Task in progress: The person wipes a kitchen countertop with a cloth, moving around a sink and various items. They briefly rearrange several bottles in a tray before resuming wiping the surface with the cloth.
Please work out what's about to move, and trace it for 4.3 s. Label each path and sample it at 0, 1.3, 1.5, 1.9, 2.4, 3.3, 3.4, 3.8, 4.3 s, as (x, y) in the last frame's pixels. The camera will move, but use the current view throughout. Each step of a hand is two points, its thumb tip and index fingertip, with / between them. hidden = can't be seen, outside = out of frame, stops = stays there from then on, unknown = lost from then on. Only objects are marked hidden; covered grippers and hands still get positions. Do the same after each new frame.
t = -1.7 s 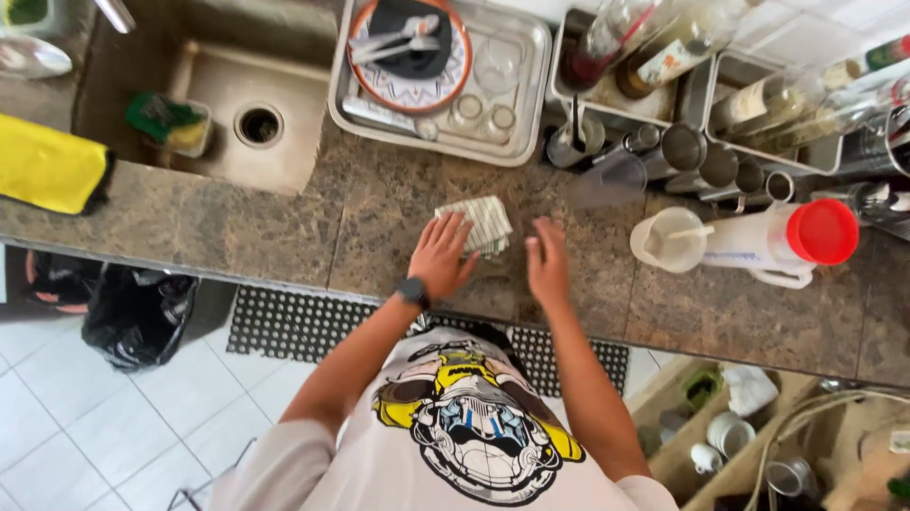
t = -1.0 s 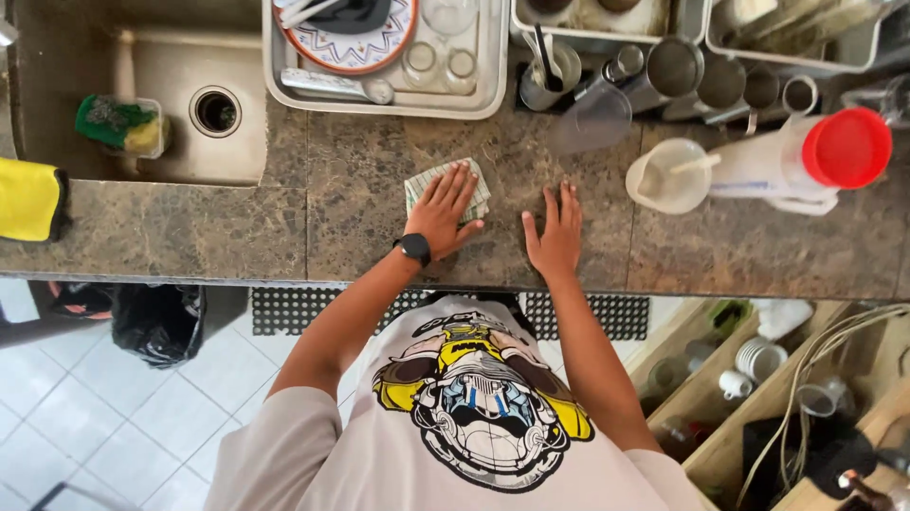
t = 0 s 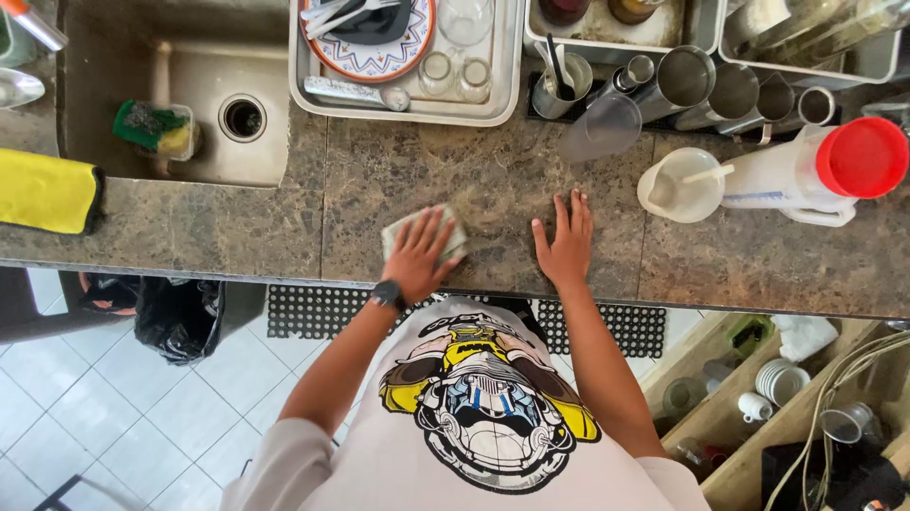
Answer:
folded pale green patterned cloth: (425, 238) (394, 166) (419, 173) (390, 233) (433, 192) (439, 179) (438, 209) (367, 168) (414, 221)
left hand: (455, 258)/(450, 218) (451, 182)/(424, 152) (465, 222)/(453, 187) (404, 237)/(381, 215) (480, 233)/(470, 198) (476, 219)/(467, 180) (472, 249)/(466, 208) (398, 183)/(380, 154) (442, 241)/(430, 204)

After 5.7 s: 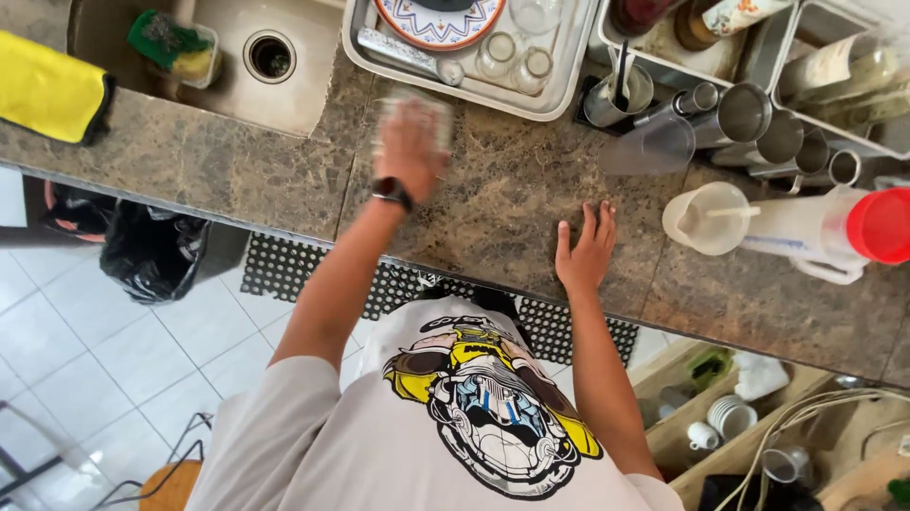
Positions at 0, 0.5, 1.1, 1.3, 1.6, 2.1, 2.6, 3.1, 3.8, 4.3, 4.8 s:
folded pale green patterned cloth: (414, 131) (424, 170) (490, 162) (471, 138) (482, 180) (493, 177) (414, 146) (511, 236) (565, 157) (569, 160) (559, 174)
left hand: (449, 149)/(433, 108) (446, 202)/(445, 160) (505, 192)/(509, 150) (502, 161)/(496, 125) (493, 208)/(500, 171) (508, 209)/(513, 172) (450, 168)/(436, 130) (525, 259)/(538, 227) (578, 183)/(592, 147) (585, 189)/(595, 153) (579, 200)/(585, 164)
right hand: (564, 223)/(585, 204) (564, 224)/(584, 206) (565, 224)/(584, 206) (565, 225)/(585, 207) (565, 225)/(585, 206) (568, 225)/(588, 207) (566, 226)/(591, 208) (605, 252)/(613, 230) (614, 255)/(626, 237) stops

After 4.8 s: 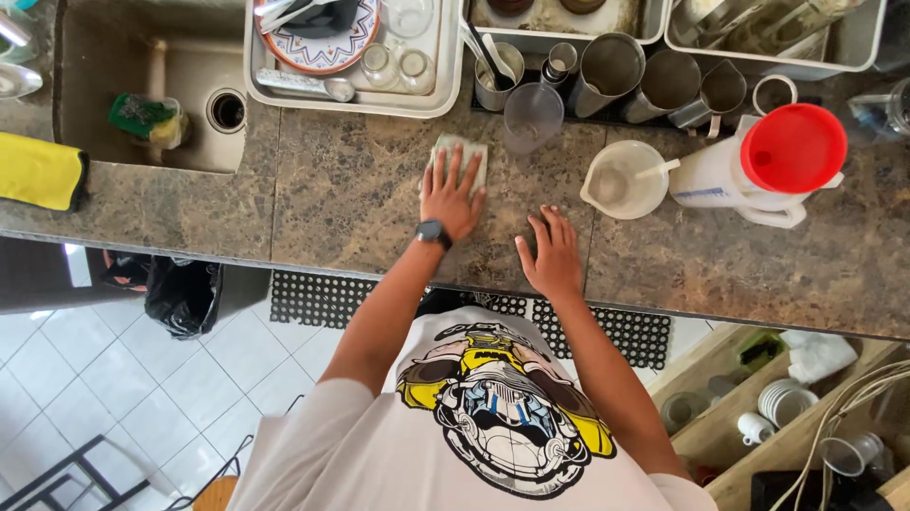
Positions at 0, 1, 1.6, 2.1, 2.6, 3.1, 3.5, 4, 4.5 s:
folded pale green patterned cloth: (456, 166) (479, 227) (340, 176) (293, 197) (291, 218) (149, 198) (111, 195) (239, 226) (275, 201)
left hand: (484, 188)/(480, 152) (495, 261)/(505, 228) (382, 203)/(376, 178) (324, 217)/(313, 184) (312, 230)/(303, 201) (199, 203)/(163, 181) (141, 195)/(125, 175) (247, 235)/(254, 211) (298, 221)/(290, 186)
right hand: (518, 238)/(529, 217) (522, 237)/(528, 220) (519, 237)/(526, 219) (512, 235)/(514, 218) (506, 217)/(529, 213) (502, 220)/(533, 218) stops

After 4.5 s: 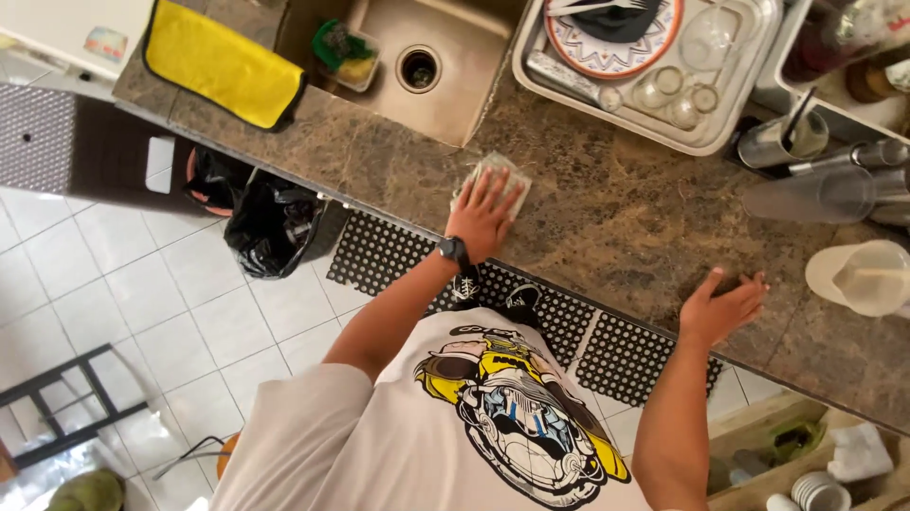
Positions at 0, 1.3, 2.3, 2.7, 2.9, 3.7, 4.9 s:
folded pale green patterned cloth: (493, 189) (603, 219) (556, 220) (592, 165) (647, 217) (589, 178) (642, 242)
left hand: (509, 215)/(517, 178) (611, 248)/(632, 221) (576, 245)/(586, 213) (620, 188)/(622, 151) (659, 248)/(674, 216) (609, 203)/(613, 169) (648, 274)/(672, 244)
right hand: (720, 269)/(734, 279) (696, 265)/(724, 270) (708, 268)/(731, 268) (709, 270)/(755, 250) (702, 272)/(738, 253) (703, 270)/(739, 252) (710, 274)/(741, 253)

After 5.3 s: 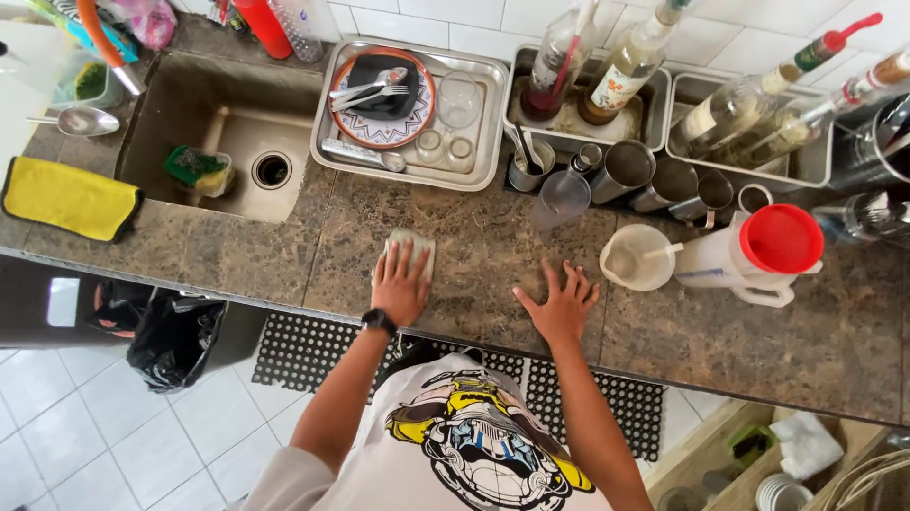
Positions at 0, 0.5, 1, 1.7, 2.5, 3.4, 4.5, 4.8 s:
folded pale green patterned cloth: (407, 257) (430, 226) (382, 255) (432, 242) (353, 236) (332, 244) (359, 203) (436, 283)
left hand: (428, 278)/(429, 248) (452, 245)/(450, 216) (405, 274)/(403, 242) (448, 268)/(455, 235) (380, 255)/(373, 222) (354, 267)/(354, 235) (386, 222)/(381, 190) (443, 307)/(459, 282)

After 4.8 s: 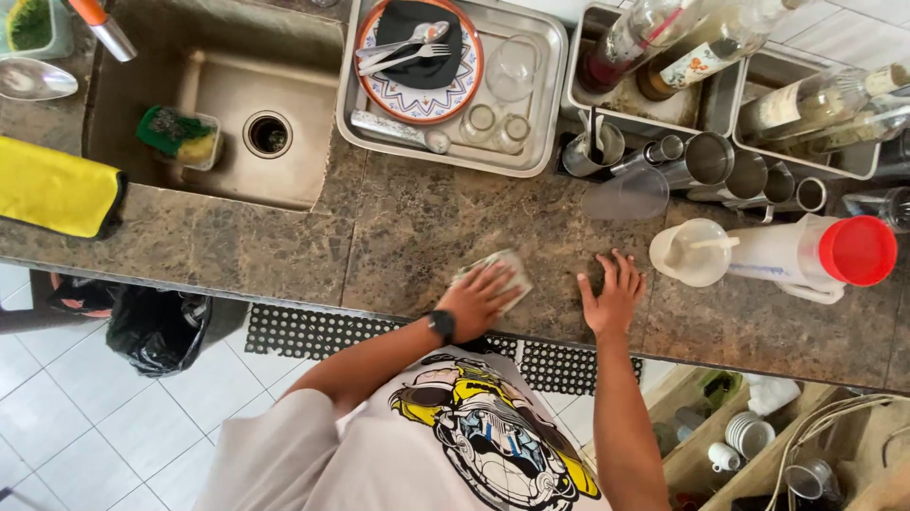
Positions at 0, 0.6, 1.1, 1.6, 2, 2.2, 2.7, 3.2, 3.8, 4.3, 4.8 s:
folded pale green patterned cloth: (493, 280) (495, 227) (502, 208) (546, 305) (507, 245) (470, 212) (537, 296) (504, 204) (482, 259) (511, 231) (439, 221)
left hand: (502, 305)/(521, 279) (508, 258)/(521, 228) (524, 229)/(530, 196) (559, 334)/(576, 303) (528, 271)/(537, 237) (500, 225)/(492, 193) (552, 323)/(565, 291) (530, 228)/(529, 193) (506, 284)/(508, 250) (533, 256)/(534, 220) (465, 241)/(460, 206)
right hand: (578, 275)/(597, 257) (580, 276)/(593, 259) (576, 278)/(591, 258) (589, 277)/(592, 258) (570, 288)/(594, 260) (573, 285)/(592, 258) (597, 280)/(606, 254) (586, 277)/(598, 254) (583, 279)/(592, 259) (587, 280)/(594, 260) (577, 282)/(589, 260)

